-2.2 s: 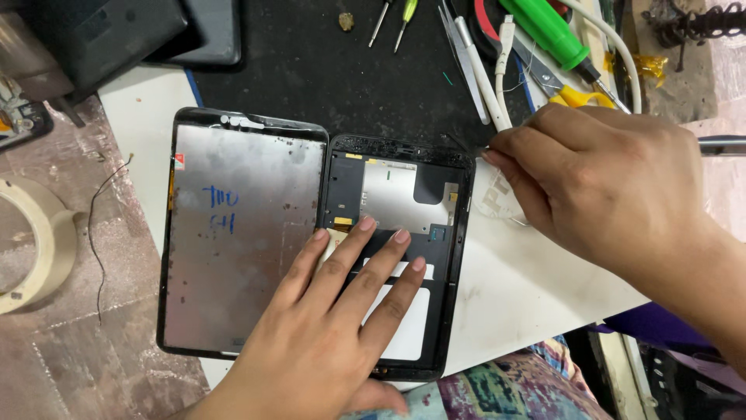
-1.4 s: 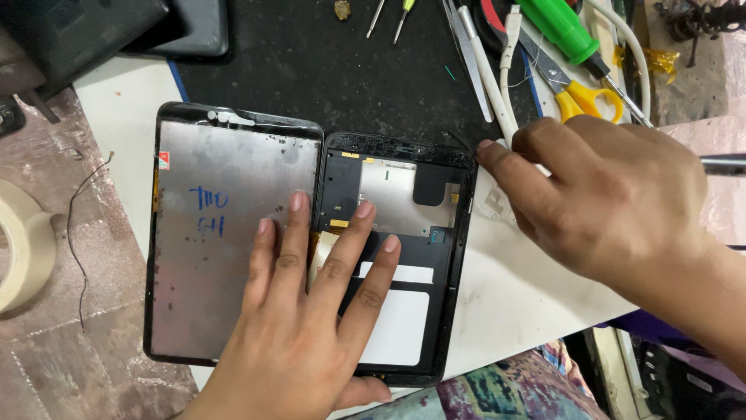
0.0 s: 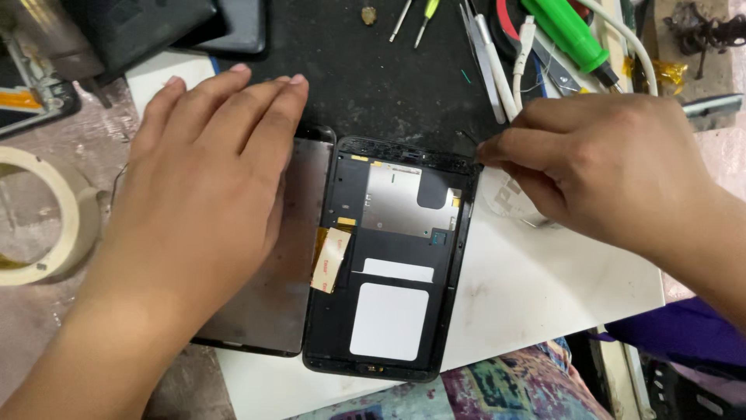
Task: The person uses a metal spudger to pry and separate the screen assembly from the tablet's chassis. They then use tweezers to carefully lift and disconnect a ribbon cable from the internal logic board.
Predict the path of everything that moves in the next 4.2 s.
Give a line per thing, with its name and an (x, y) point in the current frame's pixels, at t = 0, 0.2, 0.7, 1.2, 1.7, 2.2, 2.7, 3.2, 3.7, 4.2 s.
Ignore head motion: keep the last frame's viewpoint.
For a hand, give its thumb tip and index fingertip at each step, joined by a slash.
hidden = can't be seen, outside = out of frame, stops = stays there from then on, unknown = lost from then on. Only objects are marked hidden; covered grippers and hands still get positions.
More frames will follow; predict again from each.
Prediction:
tablet screen panel with silver back: (262, 239) (260, 234) (265, 231) (274, 205) (287, 155) (323, 136) (331, 138) stops
black tablet chassis: (392, 259) (392, 259) (389, 268) (389, 257) (364, 253) (366, 257) (368, 256) (365, 255) (370, 254) (365, 261)
flat metal pry blade: hidden hidden hidden hidden hidden hidden hidden (526, 224) (515, 258) (543, 238)
left hand: (285, 176)/(295, 92) (314, 218)/(282, 127) (305, 379)/(270, 371) (308, 352)/(283, 335) (253, 296)/(232, 287) (248, 260)/(237, 252) (253, 282)/(227, 234) (324, 372)/(243, 248) (330, 367)/(250, 243) (329, 377)/(240, 239)
right hand: (506, 166)/(502, 158) (503, 170)/(515, 158) (514, 188)/(504, 173) (545, 192)/(492, 163) (558, 232)/(501, 201) (547, 269)/(508, 236) (564, 229)/(554, 209) (532, 227)/(516, 199) (518, 260)/(507, 227) (547, 233)/(538, 216)

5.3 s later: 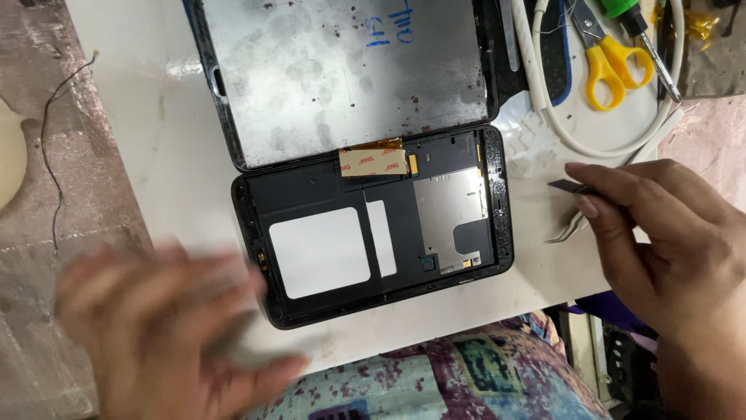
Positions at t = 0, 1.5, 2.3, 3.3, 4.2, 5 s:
flat metal pry blade: (579, 190) hidden hidden hidden (526, 142) (525, 227)
left hand: (306, 358)/(249, 293) (342, 360)/(214, 184) (344, 340)/(217, 186) (347, 334)/(214, 187) (345, 335)/(215, 187) (194, 100)/(159, 77)
right hand: (587, 183)/(583, 163) (456, 144)/(450, 128) (481, 123)/(466, 119) (504, 135)/(476, 133) (546, 138)/(550, 128) (499, 294)/(522, 191)

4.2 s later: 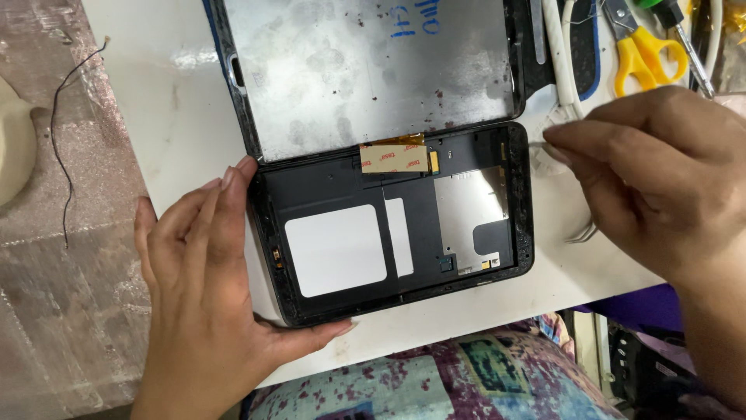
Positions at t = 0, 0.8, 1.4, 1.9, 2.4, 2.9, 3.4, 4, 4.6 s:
tablet screen panel with silver back: (371, 62) (365, 73) (380, 60) (373, 51) (357, 58) (340, 65) (348, 52) (344, 57) (368, 145)
black tablet chassis: (390, 225) (382, 231) (396, 226) (386, 217) (371, 225) (366, 229) (376, 226) (374, 242) hidden
flat metal pry blade: (539, 145) (535, 230) (526, 225) (514, 231) (508, 234) (508, 243) (535, 225) (553, 186) hidden
curved silver tweezers: hidden (629, 173) (629, 173) (629, 173) (629, 173) (629, 173) (652, 177) (674, 189) (694, 202)
left hand: (353, 333)/(232, 182) (213, 97)/(180, 74) (241, 62)/(225, 96) (232, 23)/(226, 42) unknown
right hand: (559, 141)/(563, 131) (507, 296)/(532, 194) (509, 277)/(529, 189) (503, 274)/(523, 180) (495, 283)/(514, 193) (490, 285)/(510, 199) (490, 266)/(513, 177) (513, 203)/(538, 146) (542, 175)/(562, 139)

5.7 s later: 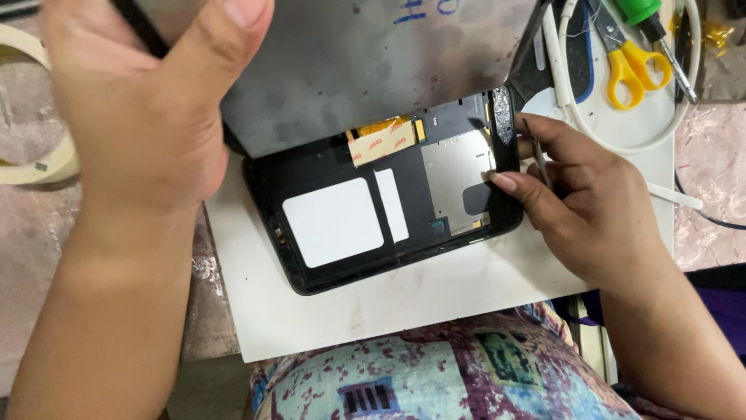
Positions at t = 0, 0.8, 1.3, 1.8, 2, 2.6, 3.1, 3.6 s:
tablet screen panel with silver back: (356, 41) (351, 50) (349, 54) (354, 49) (353, 50) (372, 48) (387, 49) (390, 47)
black tablet chassis: (385, 192) (374, 199) (371, 199) (365, 203) (362, 204) (359, 207) (358, 216) (358, 216)
flat metal pry blade: (540, 161) (531, 178) (503, 254) (490, 268) (485, 273) (478, 281) (482, 285) (432, 183)
right hand: (502, 180)/(508, 128) (501, 212)/(509, 154) (477, 264)/(479, 230) (463, 263)/(469, 242) (457, 269)/(465, 245) (458, 280)/(465, 248) (462, 295)/(465, 250) (471, 197)/(427, 172)

